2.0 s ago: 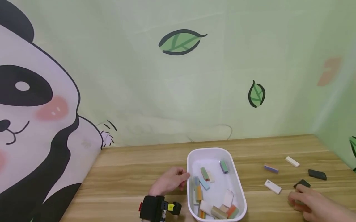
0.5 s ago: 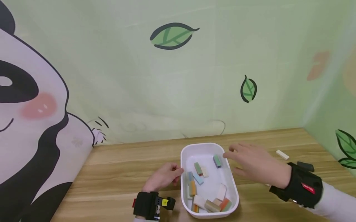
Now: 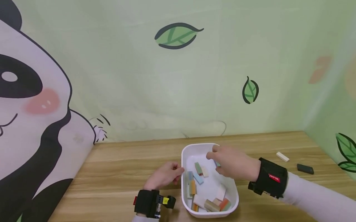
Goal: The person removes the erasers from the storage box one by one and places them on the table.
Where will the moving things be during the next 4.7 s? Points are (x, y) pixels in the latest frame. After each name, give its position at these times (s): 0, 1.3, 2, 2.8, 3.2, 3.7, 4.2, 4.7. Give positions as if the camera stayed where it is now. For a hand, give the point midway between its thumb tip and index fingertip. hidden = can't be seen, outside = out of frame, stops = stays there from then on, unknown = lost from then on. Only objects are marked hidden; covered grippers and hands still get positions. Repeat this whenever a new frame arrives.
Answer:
green and orange eraser: (199, 168) hidden hidden (269, 182) (268, 196) (268, 200) stops
right hand: (208, 161) (192, 167) (206, 165) (256, 180) (257, 195) (256, 199) (255, 199) (239, 180)

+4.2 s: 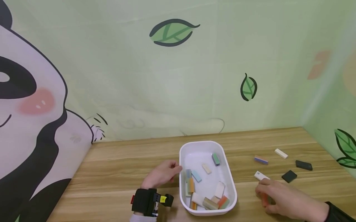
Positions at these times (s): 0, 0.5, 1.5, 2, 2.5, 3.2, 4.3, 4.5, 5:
large white eraser: (198, 199) (198, 199) (197, 200) hidden hidden hidden (301, 174) (308, 179) (312, 189)
right hand: (252, 197) (236, 179) (193, 196) (191, 198) (190, 198) (199, 181) (284, 171) (291, 176) (294, 183)

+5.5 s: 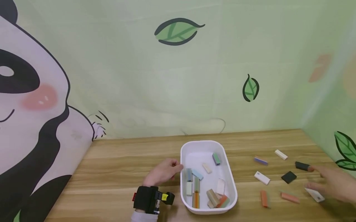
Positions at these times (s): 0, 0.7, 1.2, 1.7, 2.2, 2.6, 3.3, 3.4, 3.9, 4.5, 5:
amber and gray eraser: (196, 200) (196, 200) (196, 200) (196, 200) hidden hidden (225, 146) (233, 144) (243, 152) stops

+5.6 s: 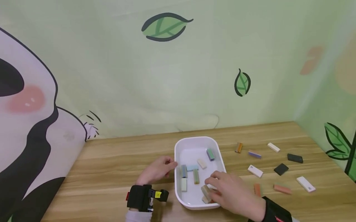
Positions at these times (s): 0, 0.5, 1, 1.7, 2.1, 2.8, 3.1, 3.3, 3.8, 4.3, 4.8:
tan and olive eraser: (206, 193) (205, 192) (207, 187) (237, 164) (236, 176) stops
left hand: (174, 162) (173, 161) (172, 163) (173, 163) (173, 162) (173, 162) (174, 162) (174, 162) (175, 161) (175, 156) (192, 148)
right hand: (202, 181) (199, 186) (201, 182) (226, 163) (229, 171) (225, 162) (221, 160) stops

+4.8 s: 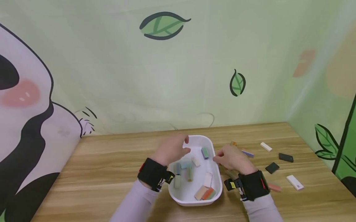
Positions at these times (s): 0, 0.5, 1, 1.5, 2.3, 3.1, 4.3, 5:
orange and mint eraser: (209, 194) (209, 194) (213, 195) (189, 175) (154, 146) (132, 163) hidden (131, 164)
left hand: (187, 146) (206, 180) (207, 186) (209, 184) (158, 143) (135, 160) (161, 154) (181, 175)

